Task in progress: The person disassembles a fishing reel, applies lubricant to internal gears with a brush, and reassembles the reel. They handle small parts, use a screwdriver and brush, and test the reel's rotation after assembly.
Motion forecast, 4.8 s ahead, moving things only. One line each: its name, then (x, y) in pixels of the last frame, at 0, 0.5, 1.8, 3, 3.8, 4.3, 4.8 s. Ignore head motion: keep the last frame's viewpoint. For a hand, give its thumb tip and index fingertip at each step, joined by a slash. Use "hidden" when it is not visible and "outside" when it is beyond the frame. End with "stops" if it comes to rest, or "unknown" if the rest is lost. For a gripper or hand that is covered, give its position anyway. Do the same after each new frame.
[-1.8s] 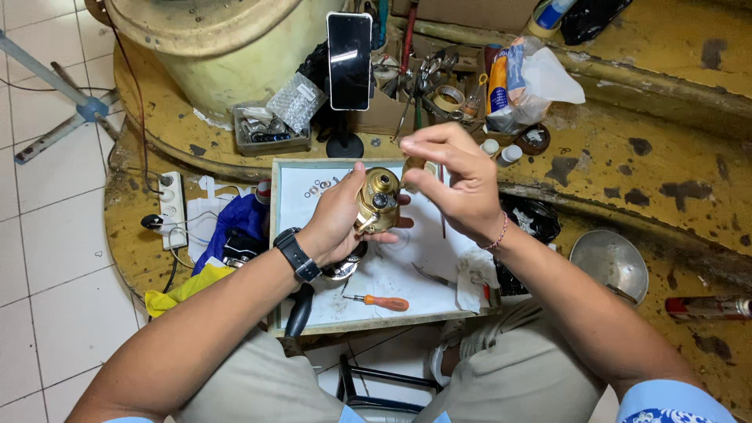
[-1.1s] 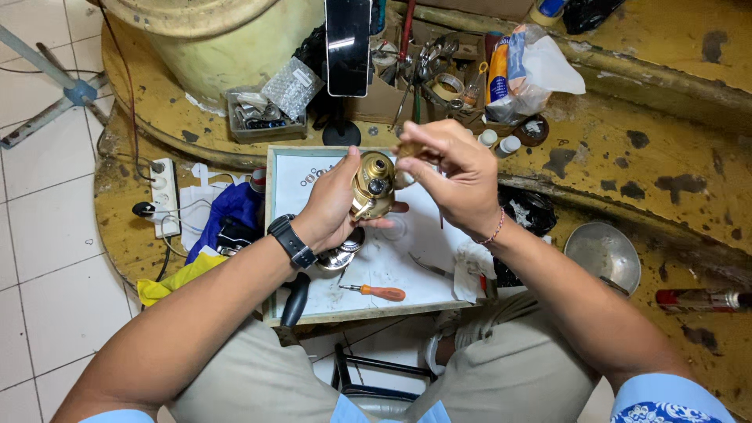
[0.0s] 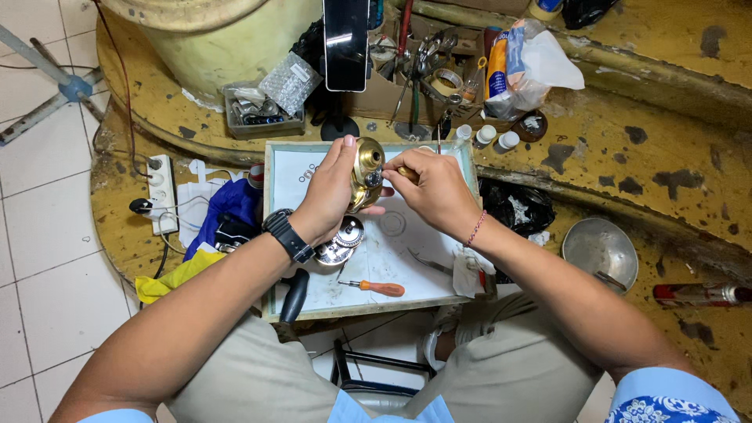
gold reel side plate: (367, 173) (349, 152) (362, 161) (353, 159) (401, 222) (410, 231) (410, 233)
wooden-handled screwdriver: (405, 174) (424, 156) (410, 172) (430, 181) (475, 157) (457, 175) (417, 180)
left hand: (349, 136)/(369, 146) (321, 117)/(348, 126) (346, 132)/(371, 124) (336, 127)/(369, 142) (430, 220)/(412, 214) (428, 224)/(417, 212) (415, 194)/(410, 169)
right hand: (388, 174)/(385, 172) (412, 161)/(415, 163) (430, 169)/(444, 161) (439, 163)/(410, 170) (473, 142)/(461, 136) (457, 160)/(455, 155) (440, 184)/(443, 173)

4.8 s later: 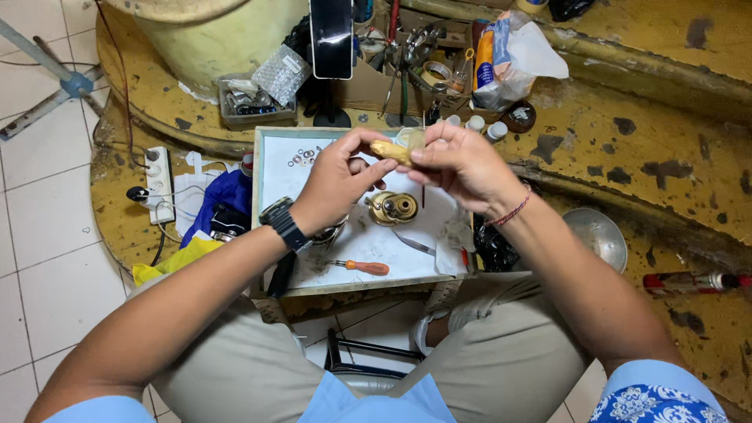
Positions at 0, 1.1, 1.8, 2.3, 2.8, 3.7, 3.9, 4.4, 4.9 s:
gold reel side plate: (392, 208) (392, 208) (392, 208) (392, 208) (392, 208) (392, 208) (391, 208) (390, 177) (344, 145)
wooden-handled screwdriver: (394, 153) (364, 166) (369, 156) (371, 146) (424, 181) hidden hidden (423, 180) (402, 157)
left hand: (391, 165)/(387, 143) (371, 184)/(367, 142) (378, 174)/(370, 126) (369, 172)/(365, 140) (411, 178)/(411, 177) (340, 131)/(345, 125) (342, 135)/(348, 130) (319, 116)/(330, 106) (354, 152)/(350, 110)
right hand: (415, 156)/(419, 146) (378, 180)/(379, 178) (401, 146)/(398, 145) (561, 240)/(562, 245) (436, 187)/(437, 147) (404, 229)/(406, 191) (401, 231)/(405, 195) (394, 201)/(403, 172) (348, 170)/(379, 134)

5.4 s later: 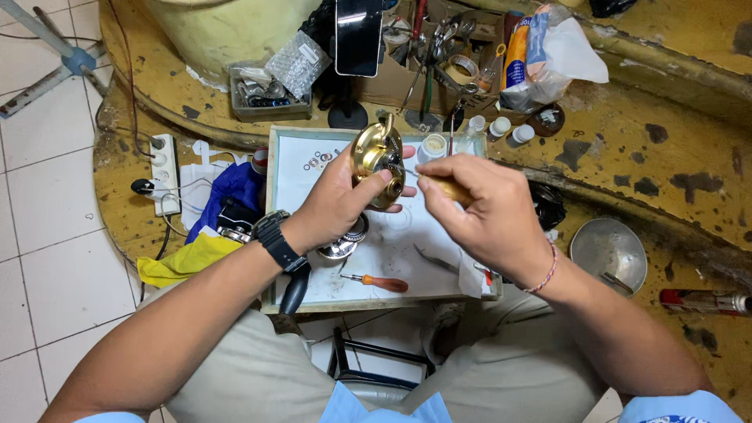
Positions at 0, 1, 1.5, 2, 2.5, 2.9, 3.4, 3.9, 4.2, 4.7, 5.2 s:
gold reel side plate: (377, 162) (380, 162) (381, 161) (380, 157) (383, 158) (383, 159) (384, 163) (384, 164) (387, 171) (402, 191) (406, 195)
wooden-handled screwdriver: (442, 187) (436, 190) (433, 191) (433, 191) (435, 193) (434, 194) (435, 197) (424, 188) (435, 176) (431, 139) (423, 146)
left hand: (394, 176)/(402, 146) (393, 180)/(401, 158) (392, 177)/(402, 156) (392, 174)/(401, 156) (393, 176)/(400, 161) (391, 179)/(398, 156) (391, 181)/(401, 162) (390, 175)/(388, 176) (400, 174)/(400, 153) (407, 174)/(408, 154) (406, 187)/(413, 158)
right hand: (422, 184)/(415, 173) (413, 184)/(405, 177) (411, 185)/(403, 179) (411, 185)/(405, 178) (413, 186)/(406, 181) (415, 187)/(408, 182) (414, 189)/(406, 185) (413, 185)/(417, 179) (421, 171)/(428, 166) (408, 147)/(440, 116) (425, 136)/(419, 115)

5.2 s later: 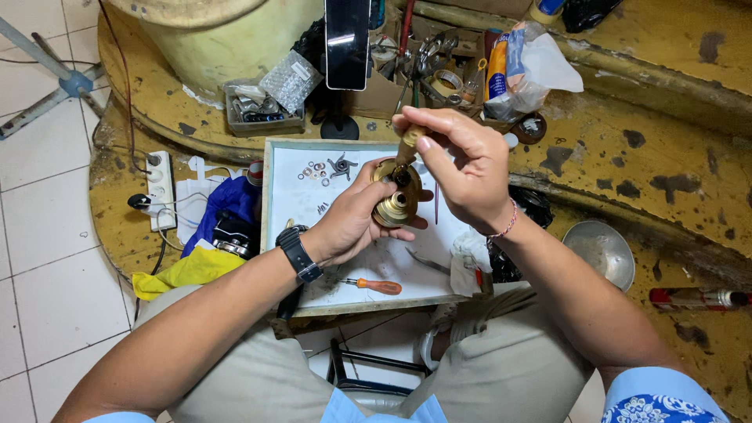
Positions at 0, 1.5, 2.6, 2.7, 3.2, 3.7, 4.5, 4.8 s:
gold reel side plate: (395, 194) (392, 191) (371, 166) (377, 163) (376, 166) (373, 163) (367, 161) (350, 154)
wooden-handled screwdriver: (408, 146) (407, 146) (415, 174) (414, 177) hidden hidden hidden hidden
left hand: (395, 188)/(401, 162) (390, 183)/(396, 162) (377, 177)/(371, 140) (380, 180)/(374, 138) (378, 186)/(374, 139) (375, 183)/(371, 136) (373, 179)/(368, 138) (357, 160)/(345, 127)
right hand: (410, 137)/(403, 118) (408, 140)/(408, 111) (411, 175)/(407, 166) (402, 176)/(401, 175) (399, 176)/(402, 184) (402, 175)/(401, 181) (394, 182)/(390, 173) (402, 208)/(400, 205)

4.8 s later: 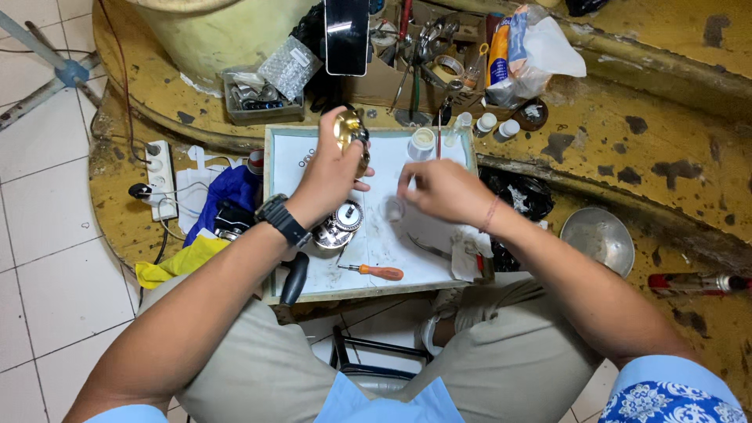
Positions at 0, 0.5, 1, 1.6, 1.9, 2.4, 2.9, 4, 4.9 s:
gold reel side plate: (350, 139) (347, 140) (346, 142) (349, 144) (349, 145) (342, 138) (333, 135) (334, 138) (361, 149)
left hand: (357, 144)/(345, 111) (351, 142)/(338, 110) (351, 143)/(339, 111) (353, 147)/(343, 112) (352, 145)/(342, 111) (343, 139)/(332, 104) (333, 135)/(322, 100) (335, 136)/(326, 102) (357, 144)/(364, 118)
right hand: (403, 194)/(401, 190) (386, 263)/(381, 265) (389, 240)/(386, 229) (399, 184)/(401, 184) (406, 184)/(409, 184) (406, 190)/(409, 189) (410, 201)/(415, 203) (402, 191)/(406, 191) (574, 208)/(597, 207)

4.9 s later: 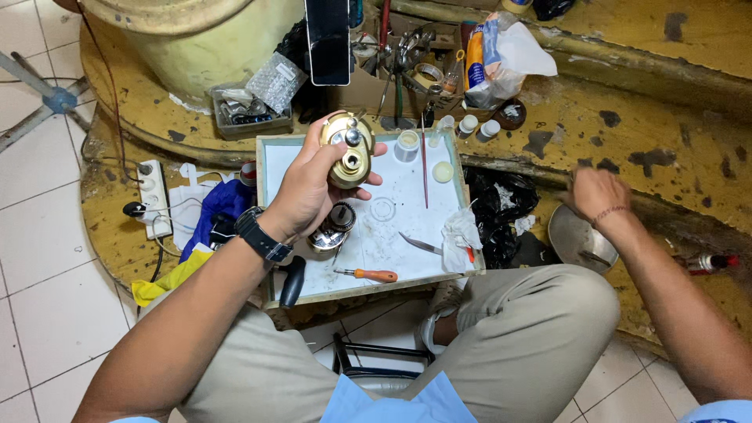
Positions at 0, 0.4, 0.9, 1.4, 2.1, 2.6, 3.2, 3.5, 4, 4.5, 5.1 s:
gold reel side plate: (348, 149) (356, 157) (355, 158) (366, 153) (402, 179) (403, 184) (402, 207) (404, 228) (407, 227) (405, 229) (386, 177)
curved metal tweezers: (422, 246) (422, 246) (422, 246) (415, 241) (435, 178) (413, 200) (413, 216) (417, 230) (419, 236) (416, 236) hidden
left hand: (344, 144)/(349, 121) (350, 156)/(355, 125) (347, 160)/(358, 126) (379, 179)/(373, 116) (385, 205)/(402, 151) (387, 209)/(402, 157) (392, 230)/(402, 186) (397, 246)/(399, 207) (402, 252)/(399, 214) (402, 253)/(398, 215) (385, 148)/(397, 161)
right hand: (555, 197)/(576, 195) (429, 228)/(423, 213) (429, 233)/(430, 214) (417, 248)/(421, 243) (441, 183)/(428, 174) (415, 206)/(423, 206) (418, 218)/(427, 220) (421, 233)/(431, 235) (426, 242)/(426, 245) (423, 241)/(421, 239) (431, 258)/(423, 252)

